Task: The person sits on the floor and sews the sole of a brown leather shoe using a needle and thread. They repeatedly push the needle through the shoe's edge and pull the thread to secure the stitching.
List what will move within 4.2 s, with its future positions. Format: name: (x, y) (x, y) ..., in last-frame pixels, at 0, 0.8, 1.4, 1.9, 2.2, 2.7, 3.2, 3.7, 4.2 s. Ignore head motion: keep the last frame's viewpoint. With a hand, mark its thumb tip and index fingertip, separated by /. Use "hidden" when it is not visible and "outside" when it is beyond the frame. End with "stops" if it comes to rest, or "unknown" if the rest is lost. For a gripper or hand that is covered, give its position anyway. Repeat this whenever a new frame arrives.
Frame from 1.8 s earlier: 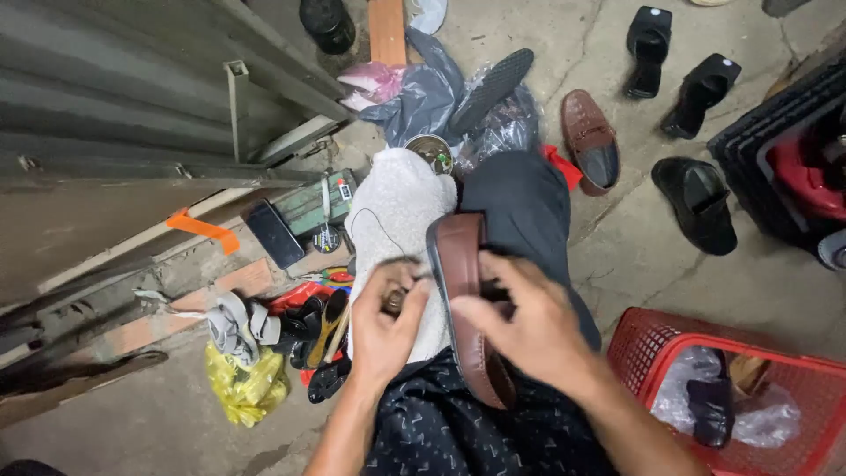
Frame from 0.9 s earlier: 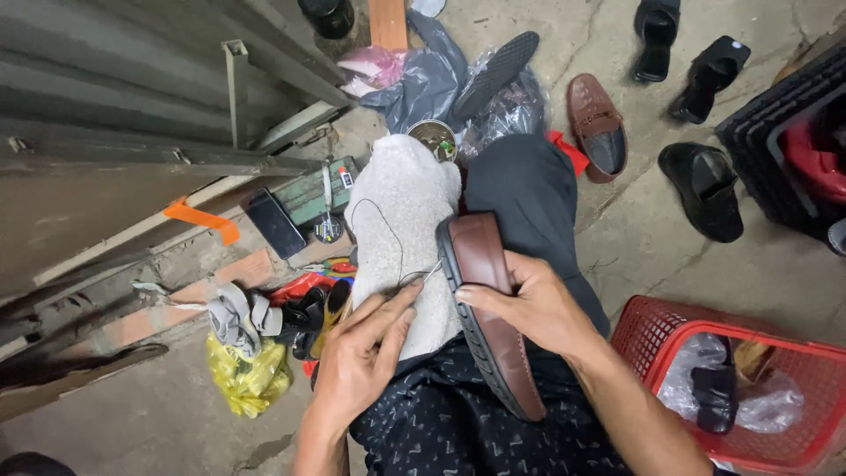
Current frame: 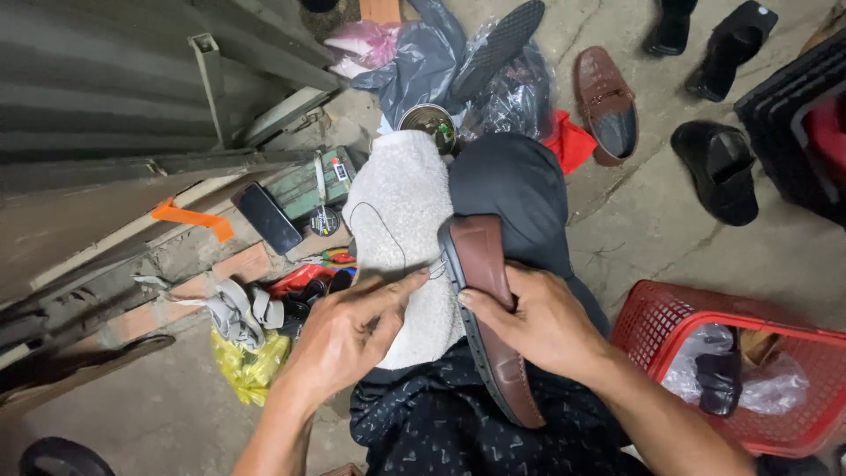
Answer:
brown leather loafer: (489, 317) (484, 303) (464, 308) (426, 332) (444, 328) (465, 330) (460, 327) (459, 327) (471, 331)
wooden-handled stitching awl: (403, 278) (420, 257) (406, 244) (368, 276) (387, 270) (418, 261) (411, 258) (414, 266) (421, 254)
black sewing thread: (391, 238) (391, 238) (391, 238) (391, 238) (386, 226) (381, 212) stops
left hand: (397, 308)/(424, 273) (419, 283)/(450, 243) (412, 254)/(433, 228) (375, 281)/(383, 262) (386, 273)/(402, 265) (435, 262)/(437, 264) (424, 260)/(428, 275) (426, 263)/(426, 279) (432, 256)/(428, 271)
right hand: (466, 297)/(498, 313) (463, 279)/(476, 280) (443, 276)/(445, 270) (497, 280)/(489, 230) (540, 304)/(523, 297) (484, 262)/(466, 247) (462, 266)/(441, 225) (460, 266)/(449, 226) (511, 264)/(498, 207)

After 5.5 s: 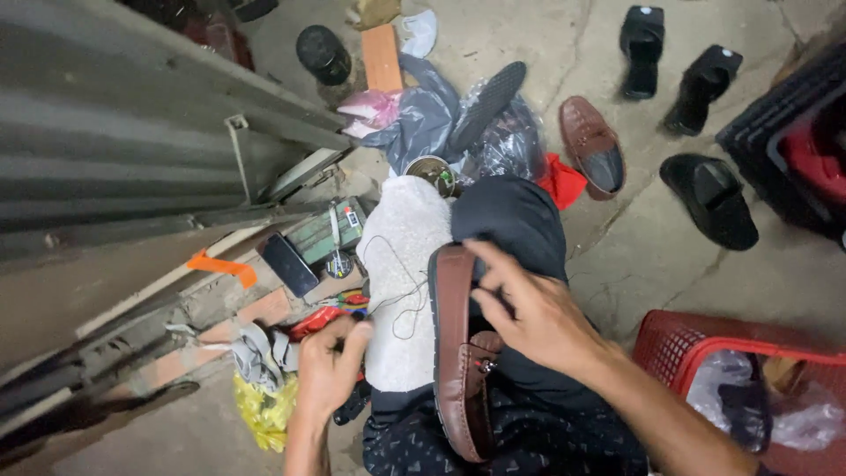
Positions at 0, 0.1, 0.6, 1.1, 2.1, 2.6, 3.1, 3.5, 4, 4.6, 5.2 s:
brown leather loafer: (460, 349) (461, 347) (465, 349) (459, 350) (456, 353) (455, 367) (461, 359) (466, 351) (460, 358) (457, 354) (512, 365)
wooden-handled stitching awl: (349, 331) (372, 331) (375, 324) (384, 337) (349, 361) (328, 329) (415, 356) (425, 341) (386, 329) (403, 335) (455, 343)
black sewing thread: (400, 287) (403, 285) (406, 275) (397, 275) (397, 290) (391, 292) (397, 285) (397, 277) (393, 276) (391, 279) (392, 271)
left hand: (365, 325)/(342, 358) (401, 333)/(374, 353) (407, 319)/(400, 320) (414, 328)/(409, 339) (376, 337)/(361, 373) (358, 312)/(362, 318) (452, 343)/(417, 362) (464, 331)/(422, 347) (406, 303)/(417, 332) (420, 318)/(410, 349) (455, 315)/(448, 286)
right hand: (482, 298)/(471, 240) (496, 300)/(484, 273) (553, 309)/(537, 272) (445, 299)/(445, 243) (467, 304)/(448, 279) (493, 323)/(499, 330) (486, 321)/(483, 328) (541, 342)/(515, 320) (437, 313)/(467, 315) (435, 300)/(462, 312) (501, 314)/(499, 326)

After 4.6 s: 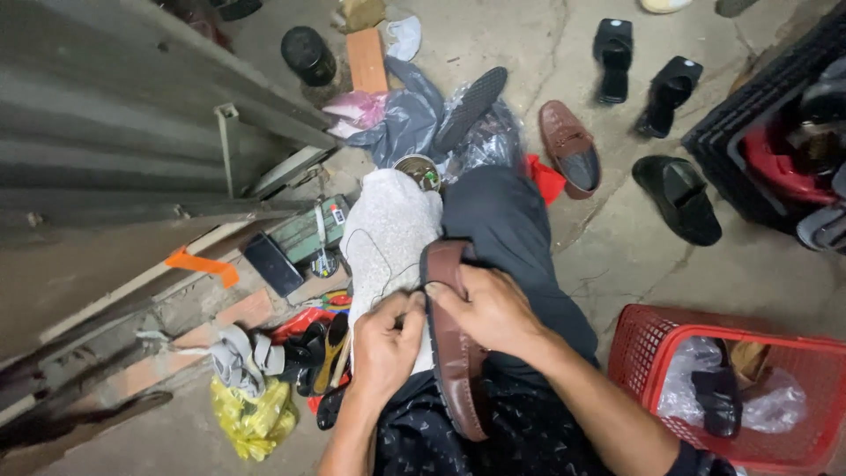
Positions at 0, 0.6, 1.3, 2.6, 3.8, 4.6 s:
brown leather loafer: (453, 338) (510, 343) (482, 349) (462, 337) (462, 333) (461, 326)
wooden-handled stitching awl: (400, 319) (454, 322) (388, 304) (393, 295) (385, 313) (397, 306)
black sewing thread: (386, 268) (390, 260) (416, 270) (421, 277) (419, 294) (430, 296)
left hand: (418, 301)/(407, 333) (454, 295)/(447, 267) (392, 302)/(401, 310) (394, 284)/(399, 280) (399, 300)/(416, 285) (408, 298)/(424, 278)
right hand: (431, 286)/(457, 299) (498, 294)/(496, 307) (470, 297)/(457, 292) (597, 293)/(615, 317) (493, 302)/(472, 283) (552, 290)/(551, 284)

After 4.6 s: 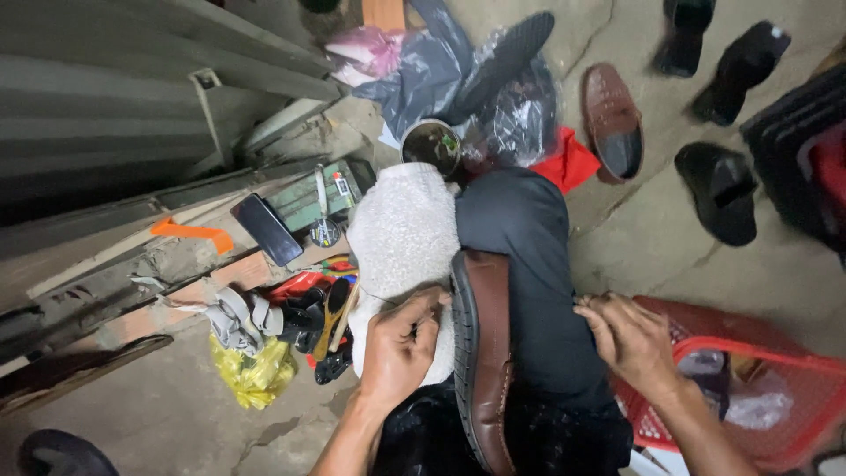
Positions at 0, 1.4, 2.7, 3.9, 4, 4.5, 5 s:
brown leather loafer: (484, 357) (497, 354) (497, 346) (498, 365) stops
wooden-handled stitching awl: (415, 327) (362, 331) (329, 262) (396, 311) (406, 322) (477, 346) (463, 343)
black sewing thread: (446, 296) (411, 316) (418, 312) stops
white wax stick: (321, 192) (321, 192) (321, 192) (430, 292) (442, 298) (510, 272) (513, 266)
left hand: (427, 317)/(446, 297) (379, 334)/(373, 299) (348, 261)/(338, 252) (413, 328)/(408, 297) (429, 331)/(423, 304) (474, 373)/(483, 332) (474, 356)/(477, 317)
right hand: (582, 314)/(581, 307) (485, 342)/(474, 302) (484, 337)/(483, 312) (462, 334)/(463, 302) (494, 327)/(481, 308) (561, 335)/(539, 304) (561, 331)/(550, 292)

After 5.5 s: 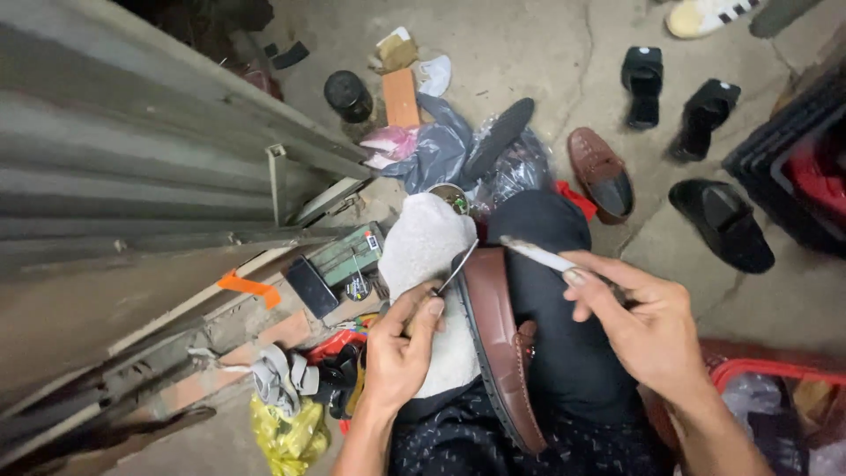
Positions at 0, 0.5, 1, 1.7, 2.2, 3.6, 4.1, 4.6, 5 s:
brown leather loafer: (500, 348) (500, 348) (500, 348) (500, 348) (500, 348) (504, 336) (510, 339) (491, 336) (487, 331)
wooden-handled stitching awl: (438, 291) (449, 302) (436, 292) (378, 359) (327, 285) (396, 331) (449, 324) (436, 321) (437, 309)
white wax stick: (539, 257) (492, 267) (518, 247) (422, 337) (342, 258) (356, 249) stops
left hand: (435, 306)/(437, 286) (463, 311)/(457, 283) (429, 307)/(443, 289) (408, 362)/(408, 340) (336, 272)/(342, 285) (401, 358)/(402, 327) (438, 353)/(447, 323) (419, 352)/(438, 322) (422, 337)/(442, 304)
right hand: (581, 277)/(564, 262) (527, 284)/(514, 269) (548, 271)/(546, 246) (440, 343)/(430, 304) (631, 331)/(619, 313) (491, 342)/(488, 310) (488, 336)/(481, 312) (476, 340)/(483, 331) (476, 338)/(493, 342)

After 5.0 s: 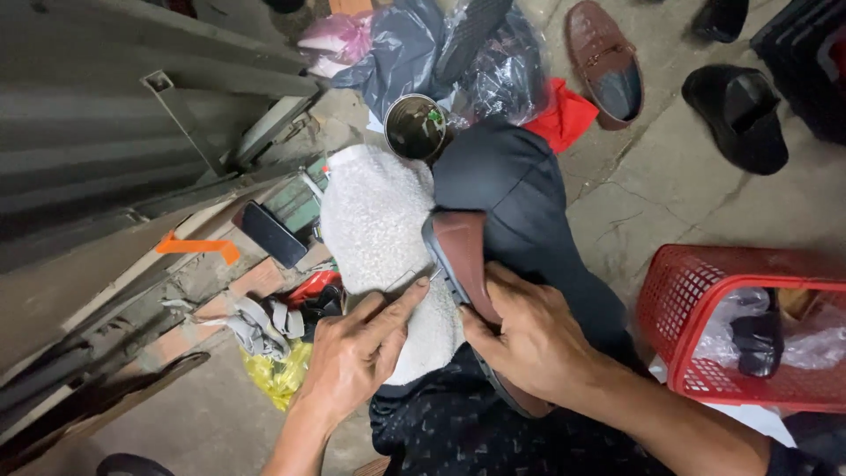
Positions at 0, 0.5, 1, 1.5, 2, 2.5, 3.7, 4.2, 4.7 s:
brown leather loafer: (476, 307) (473, 296) (474, 295) (461, 325) (457, 345) (477, 349) (481, 330) (476, 329) (474, 339)
wooden-handled stitching awl: (414, 284) (416, 270) (419, 271) (398, 283) (389, 305) (412, 293) (406, 285) (371, 319) (364, 317)
black sewing thread: (404, 278) hidden hidden hidden hidden (399, 264) (426, 270) (405, 278) (413, 272)
left hand: (400, 317)/(419, 280) (407, 301)/(430, 266) (419, 296)/(439, 259) (406, 295)/(408, 278) (392, 307)/(403, 303) (428, 292)/(429, 289) (433, 283)/(400, 305) (409, 312)/(377, 337) (393, 306)/(396, 293)
right hand: (463, 311)/(483, 312) (465, 303)/(468, 276) (464, 296)/(473, 293) (467, 305)/(460, 271) (532, 343)/(518, 331) (486, 278)/(460, 263) (497, 262)/(475, 227) (516, 285)/(501, 293) (501, 292)/(487, 244)

